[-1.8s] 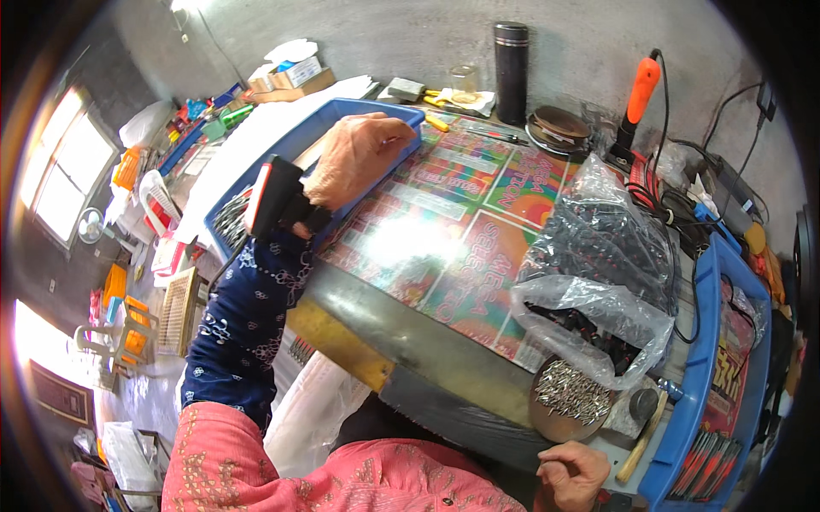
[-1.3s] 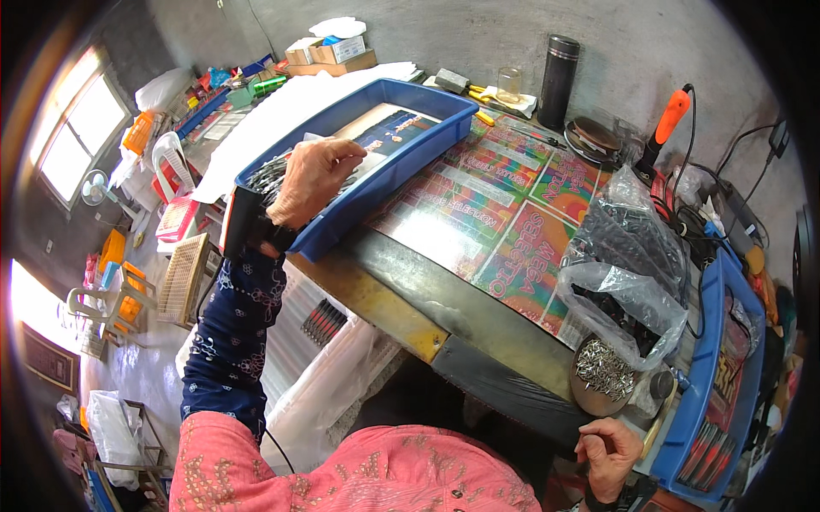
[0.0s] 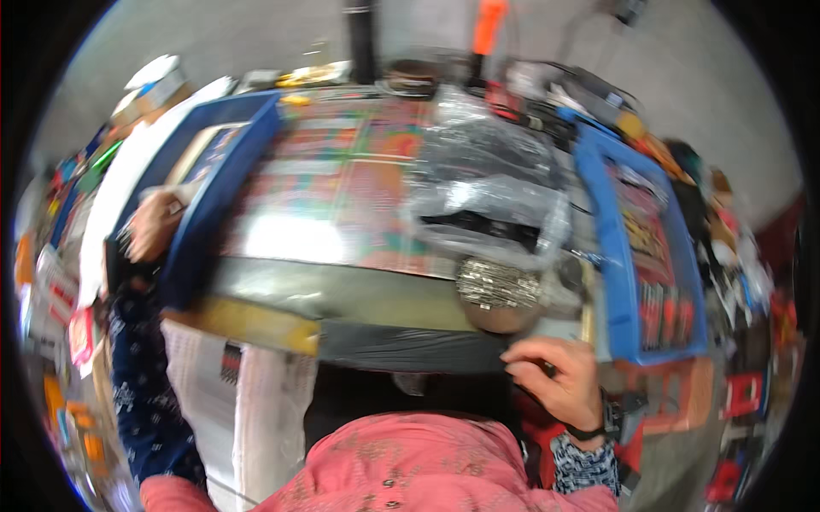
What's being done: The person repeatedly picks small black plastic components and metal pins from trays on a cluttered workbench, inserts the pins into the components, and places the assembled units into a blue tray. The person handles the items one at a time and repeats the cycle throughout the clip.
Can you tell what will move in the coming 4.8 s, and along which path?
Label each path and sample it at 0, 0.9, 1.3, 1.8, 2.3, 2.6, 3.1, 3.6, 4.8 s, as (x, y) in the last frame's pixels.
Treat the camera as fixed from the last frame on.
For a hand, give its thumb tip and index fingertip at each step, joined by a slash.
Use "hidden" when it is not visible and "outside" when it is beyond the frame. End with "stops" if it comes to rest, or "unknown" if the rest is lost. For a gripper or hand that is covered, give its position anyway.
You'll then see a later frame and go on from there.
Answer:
metal compass leg with red and black grip: hidden hidden hidden hidden (222, 246) (257, 277) (293, 303) (315, 325) (335, 334)
metal compass leg with red and black grip: hidden hidden hidden hidden hidden (671, 315) (648, 342) hidden (599, 412)
left hand: (183, 207)/(179, 206) (155, 197)/(156, 195) (143, 193)/(142, 176) (178, 226)/(187, 199) (214, 265)/(223, 236) (252, 290)/(262, 264) (286, 309)/(300, 286) (310, 325)/(322, 301) (329, 332)/(342, 307)
right hand: (512, 367)/(514, 356) (669, 289)/(666, 292) (660, 291)/(658, 278) (659, 289)/(665, 277) (662, 304)/(664, 311) (672, 302)/(677, 313) (659, 347)/(663, 345) (588, 406)/(594, 405) (609, 427)/(615, 414)

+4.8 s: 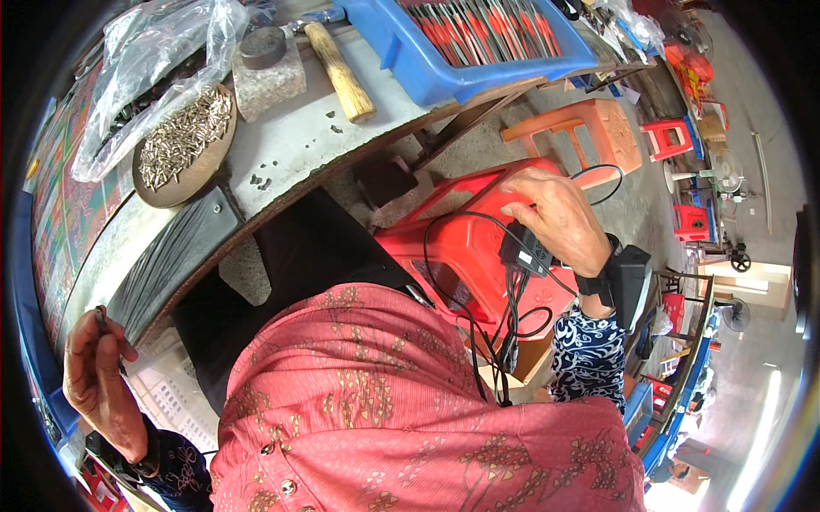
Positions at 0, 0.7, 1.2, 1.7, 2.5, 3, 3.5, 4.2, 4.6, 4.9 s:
metal compass leg with red and black grip: (109, 335) (110, 334) (136, 321) (141, 313) (140, 304) (135, 300) (153, 329) (159, 355) (166, 350) (168, 349)
metal compass leg with red and black grip: (484, 193) (481, 189) (451, 203) (410, 113) hidden hidden hidden hidden hidden hidden
metal compass leg with red and black grip: hidden hidden hidden hidden hidden (469, 34) (416, 22) (174, 333) stops
left hand: (104, 339)/(93, 309) (109, 339)/(95, 309) (135, 330)/(122, 306) (151, 318)/(142, 294) (148, 315)/(139, 292) (146, 309)/(135, 287) (147, 313)/(139, 295) (152, 344)/(152, 333) (158, 342)/(158, 336) (158, 339)/(160, 330)
right hand: (511, 208)/(510, 188) (499, 188)/(500, 163) (465, 195)/(456, 166) (438, 106)/(443, 90) (458, 23)/(447, 3) (453, 20)/(456, 6) (396, 28)/(413, 23) (178, 346)/(136, 296) (181, 354)/(134, 306) (186, 349)/(136, 304)

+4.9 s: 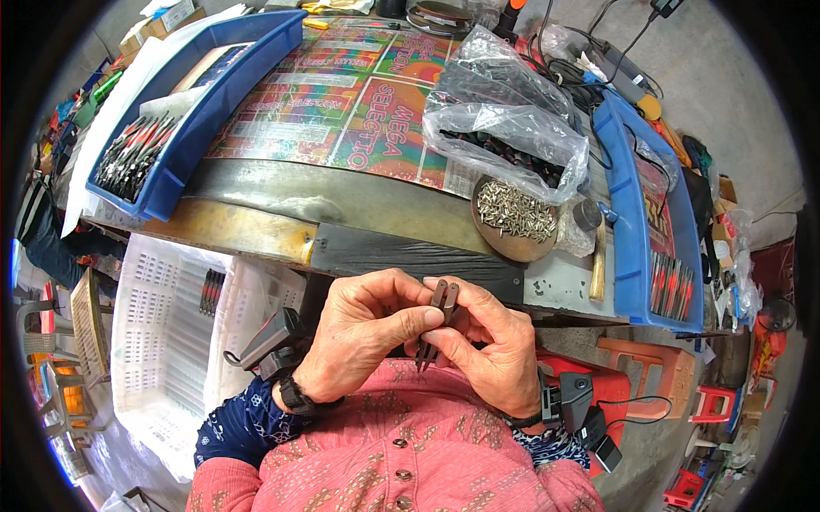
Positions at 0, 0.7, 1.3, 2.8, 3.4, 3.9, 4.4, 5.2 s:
metal compass leg with red and black grip: (430, 323) (437, 324) (452, 253) (434, 257) (435, 262) (452, 280) (435, 271) (410, 259)
metal compass leg with red and black grip: (441, 323) (445, 326) (462, 253) (441, 258) (443, 264) (463, 279) (440, 276) (413, 264)
left hand: (434, 311)/(434, 306) (440, 310)/(442, 308) (461, 223)/(459, 225) (440, 222)/(438, 222) (446, 235)/(441, 236) (464, 294)/(461, 273) (442, 281)/(448, 257) (418, 272)/(420, 249)
right hand: (430, 333)/(434, 273) (432, 333)/(436, 276) (448, 251)/(444, 196) (434, 241)/(426, 232) (437, 255)/(430, 226) (473, 271)/(469, 262) (516, 221)/(516, 215) (516, 172)/(524, 166)

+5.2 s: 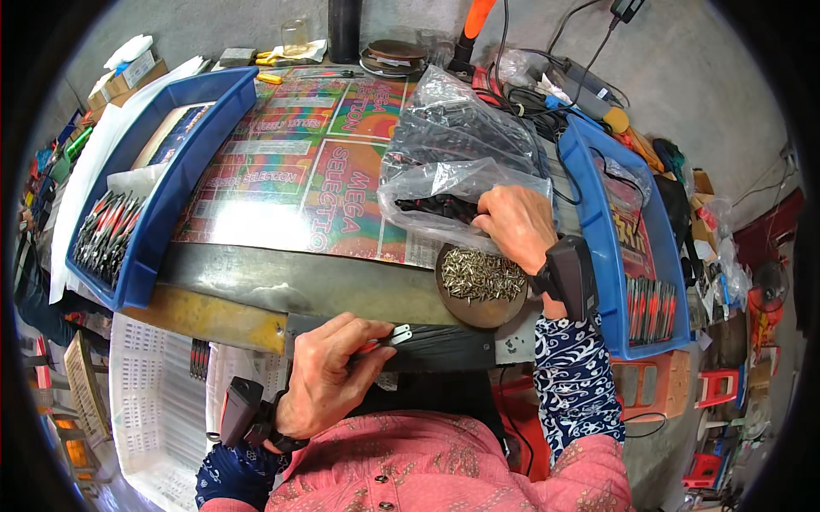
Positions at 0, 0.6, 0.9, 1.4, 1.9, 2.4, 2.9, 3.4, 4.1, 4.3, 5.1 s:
metal compass leg with red and black grip: (378, 340) (381, 361) (397, 389) (401, 405) (392, 414) (388, 420) (392, 416) (395, 411) (378, 386) (379, 386) (391, 402)
metal compass leg with red and black grip: (382, 344) (386, 364) (402, 393) (406, 409) (396, 417) (391, 423) (395, 418) (399, 413) (381, 390) (382, 389) (394, 404)
black plastic compass head: hidden (509, 275) (475, 366) (459, 384) (431, 404) (423, 412) (418, 420) (426, 403) (414, 374) (415, 374) (423, 393)
left hand: (387, 351)/(386, 330) (390, 372)/(390, 352) (403, 399)/(408, 380) (411, 413)/(414, 395) (402, 418)/(413, 401) (400, 425)/(403, 407) (404, 432)/(405, 413) (408, 415)/(411, 394) (394, 387)/(396, 369) (394, 388)/(396, 370) (406, 408)/(403, 388)
right hand: (482, 222)/(490, 214) (498, 286)/(497, 266) (468, 374)/(468, 351) (454, 394)/(451, 371) (434, 408)/(426, 392) (425, 418)/(419, 401) (422, 423)/(417, 410) (427, 411)/(425, 392) (467, 324)/(478, 295) (469, 324)/(477, 300) (443, 382)/(450, 374)

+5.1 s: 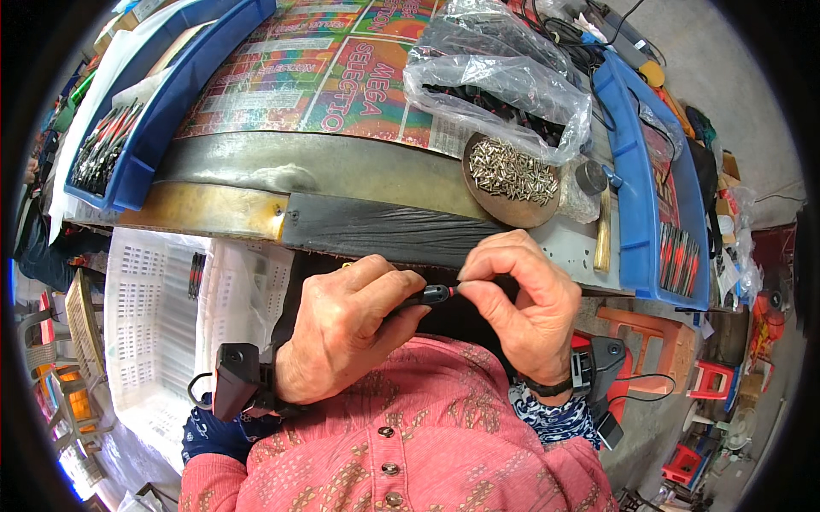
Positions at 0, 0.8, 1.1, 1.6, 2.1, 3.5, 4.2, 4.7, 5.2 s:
metal compass leg with red and black grip: (401, 305) hidden hidden hidden hidden hidden (401, 276) (403, 295) hidden
metal compass leg with red and black grip: (404, 307) hidden hidden hidden hidden hidden (403, 279) (406, 297) hidden
black plastic compass head: (439, 294) (438, 301) (436, 299) (441, 295) (449, 287) (439, 256) (437, 265) (443, 282) (439, 287)
small metal pin: hidden (438, 290) (437, 292) (437, 290) hidden hidden (433, 258) (441, 274) hidden
small metal pin: hidden hidden hidden hidden hidden hidden hidden (464, 278) (447, 281)
left hand: (417, 315)/(416, 287) (420, 319)/(427, 292) (418, 317)/(423, 288) (414, 315)/(421, 286) (417, 307)/(427, 276) (416, 274)/(420, 250) (413, 285)/(413, 263) (418, 303)/(416, 280) (418, 306)/(422, 282)
right hand: (464, 282)/(475, 272) (445, 294)/(453, 282) (446, 293)/(455, 282) (442, 292)/(450, 278) (445, 296)/(440, 271) (503, 229)/(520, 194) (509, 227)/(515, 218) (463, 281)/(475, 271) (448, 294)/(459, 281)

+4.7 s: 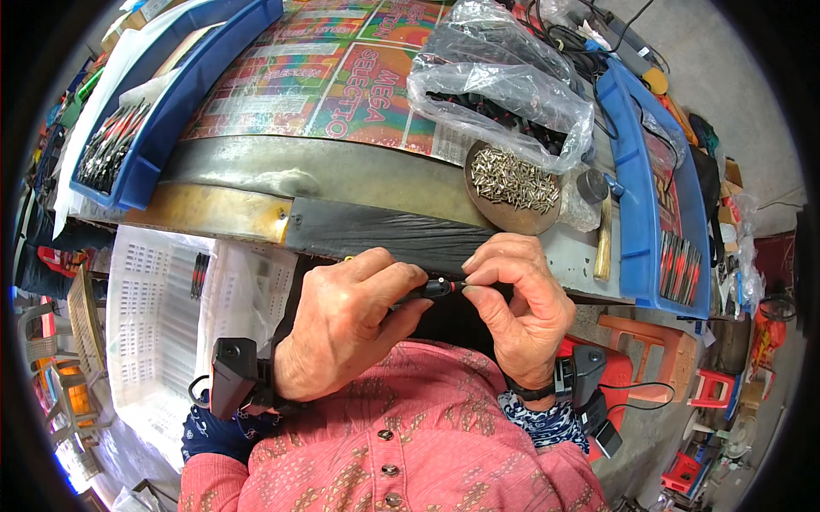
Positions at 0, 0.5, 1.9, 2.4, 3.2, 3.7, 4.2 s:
metal compass leg with red and black grip: (404, 300) hidden hidden hidden hidden (250, 136) (169, 74)
metal compass leg with red and black grip: (406, 302) hidden hidden hidden hidden (253, 139) (172, 77)
black plastic compass head: (443, 288) (439, 292) (444, 286) (435, 283) (431, 260) (287, 122) (200, 66)
small metal pin: (464, 284) (447, 287) (445, 291) hidden hidden hidden hidden
left hand: (419, 308)/(416, 285) (418, 311)/(422, 287) (422, 308)/(421, 287) (418, 302)/(423, 277) (408, 277)/(407, 257) (270, 141)/(263, 121) (187, 80)/(189, 63)
right hand: (463, 287)/(475, 277) (448, 299)/(459, 287) (436, 294)/(432, 266) (440, 274)/(437, 270) (469, 263)/(469, 235) (533, 255)/(534, 247) (547, 286)/(551, 272)

